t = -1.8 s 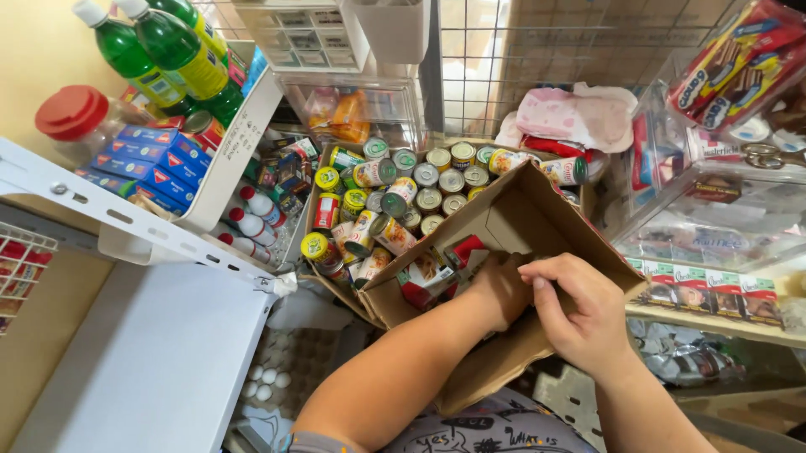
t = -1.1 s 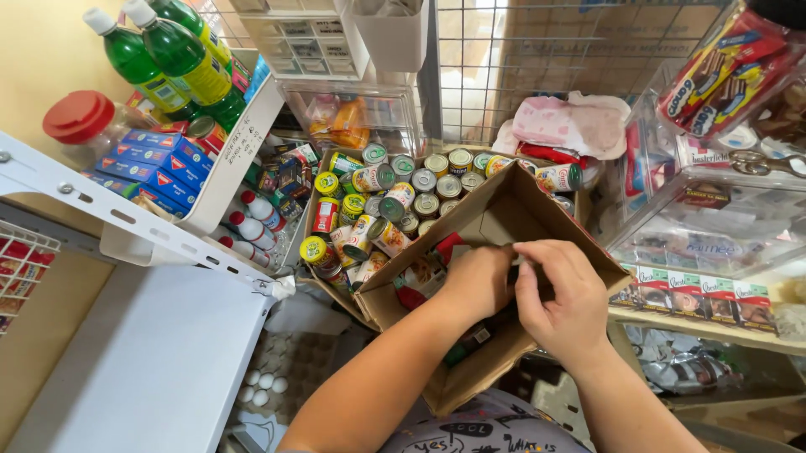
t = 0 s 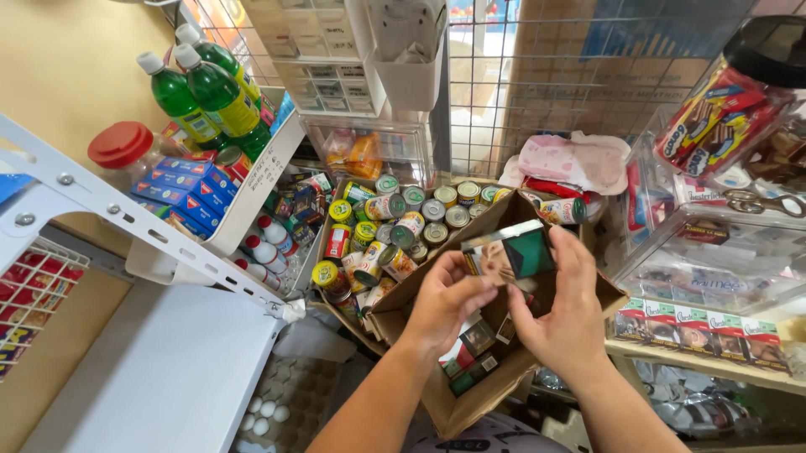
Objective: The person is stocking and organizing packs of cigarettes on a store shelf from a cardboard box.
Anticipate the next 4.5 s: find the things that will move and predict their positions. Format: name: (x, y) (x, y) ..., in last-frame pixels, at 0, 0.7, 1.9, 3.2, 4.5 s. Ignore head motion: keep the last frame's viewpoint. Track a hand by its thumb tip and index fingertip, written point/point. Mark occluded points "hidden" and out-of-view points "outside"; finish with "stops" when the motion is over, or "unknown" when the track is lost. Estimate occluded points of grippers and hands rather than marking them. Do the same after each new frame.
open cardboard box: (499, 315) (499, 315) (500, 311) (510, 235) (510, 235)
green and black cigarette pack: (508, 254) (514, 275) (516, 270) (526, 255) outside
left hand: (486, 280)/(475, 258) (505, 300)/(496, 274) (440, 273)/(427, 247) (468, 257)/(470, 219) outside
right hand: (516, 290)/(556, 232) (532, 293)/(553, 253) (530, 298)/(536, 267) (540, 284)/(549, 251) outside

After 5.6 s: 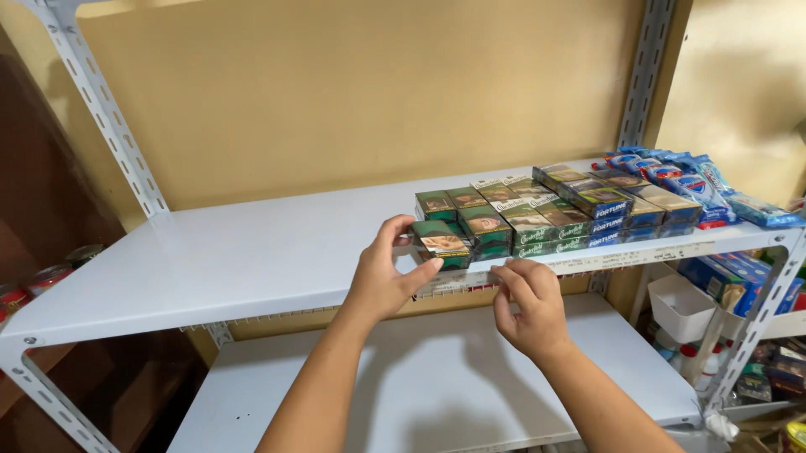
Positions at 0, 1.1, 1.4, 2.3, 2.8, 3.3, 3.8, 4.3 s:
left hand: (439, 263)/(413, 218) (434, 260)/(422, 240) (433, 260)/(425, 235) (436, 278)/(431, 230) (435, 274)/(429, 248) (432, 277)/(434, 250) stops
right hand: (505, 287)/(496, 268) (492, 268)/(496, 250) (491, 267)/(494, 249) (492, 271)/(493, 258) (491, 271)/(490, 257) (491, 270)/(490, 256) (491, 271)/(485, 249) (491, 272)/(482, 244)

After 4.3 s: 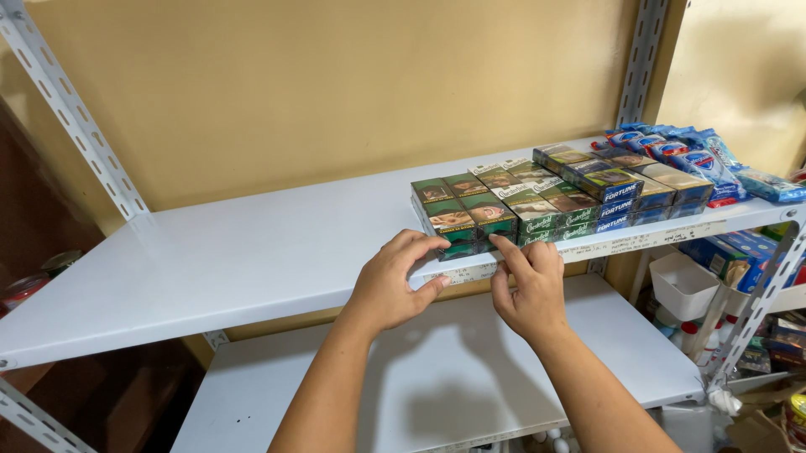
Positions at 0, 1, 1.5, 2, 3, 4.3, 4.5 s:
left hand: (445, 281)/(444, 246) (449, 284)/(424, 260) (441, 256)/(410, 265) (625, 356)/(606, 364) outside outside outside
right hand: (502, 268)/(492, 239) (501, 269)/(489, 240) (501, 269)/(495, 241) (641, 370)/(631, 341) outside outside outside

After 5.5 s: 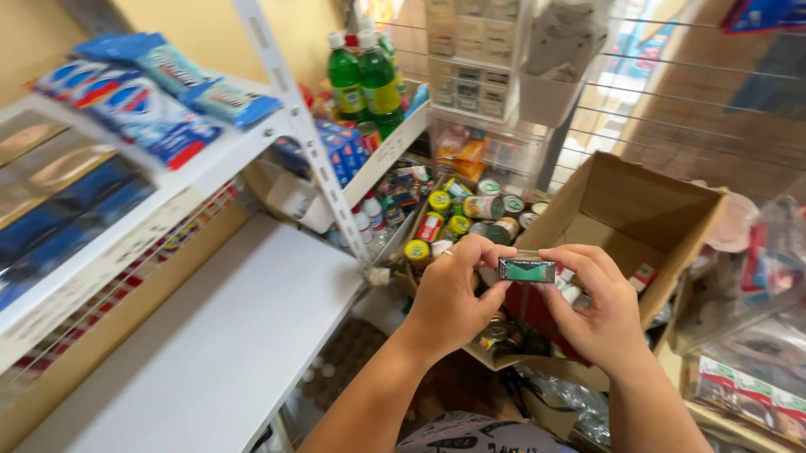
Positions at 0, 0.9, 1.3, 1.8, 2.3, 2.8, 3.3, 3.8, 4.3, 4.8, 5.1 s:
green and black cigarette pack: (526, 269) (323, 374) (260, 423) outside outside outside outside hidden outside outside outside
left hand: (505, 280)/(493, 259) (292, 353)/(300, 340) (230, 416)/(234, 404) outside outside outside outside unknown
right hand: (547, 286)/(549, 255) (363, 360)/(354, 319) outside/(297, 397) outside outside outside outside unknown

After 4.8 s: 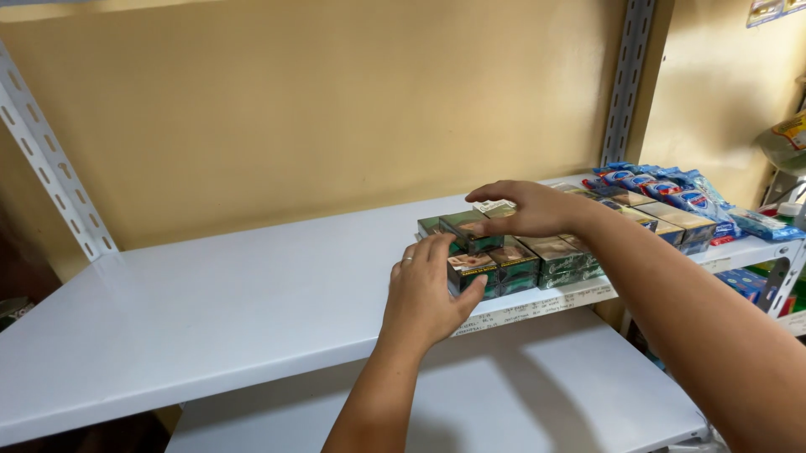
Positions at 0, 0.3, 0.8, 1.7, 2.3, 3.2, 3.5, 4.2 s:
left hand: (480, 281)/(448, 237) (485, 285)/(444, 235) (489, 283)/(443, 236) (515, 311)/(495, 273) outside outside outside outside
right hand: (476, 232)/(470, 200) (454, 230)/(452, 203) (451, 231)/(459, 212) (545, 245)/(539, 181) outside outside outside outside

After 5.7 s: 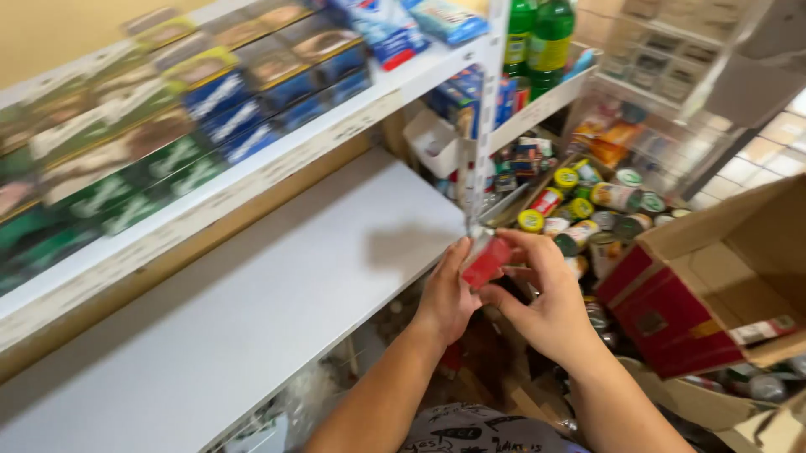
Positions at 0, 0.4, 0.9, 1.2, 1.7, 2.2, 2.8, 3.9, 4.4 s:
red and white Marlboro pack: (485, 259) (388, 315) (276, 401) (248, 410) (194, 444) outside outside outside outside
left hand: (462, 243)/(481, 243) (397, 335)/(381, 306) (300, 398)/(277, 383) (263, 436)/(242, 403) outside/(178, 412) outside/(134, 425) outside outside outside
right hand: (485, 289)/(500, 235) (389, 338)/(393, 292) (289, 414)/(283, 381) (265, 439)/(242, 401) (187, 438)/(192, 396) outside outside outside outside

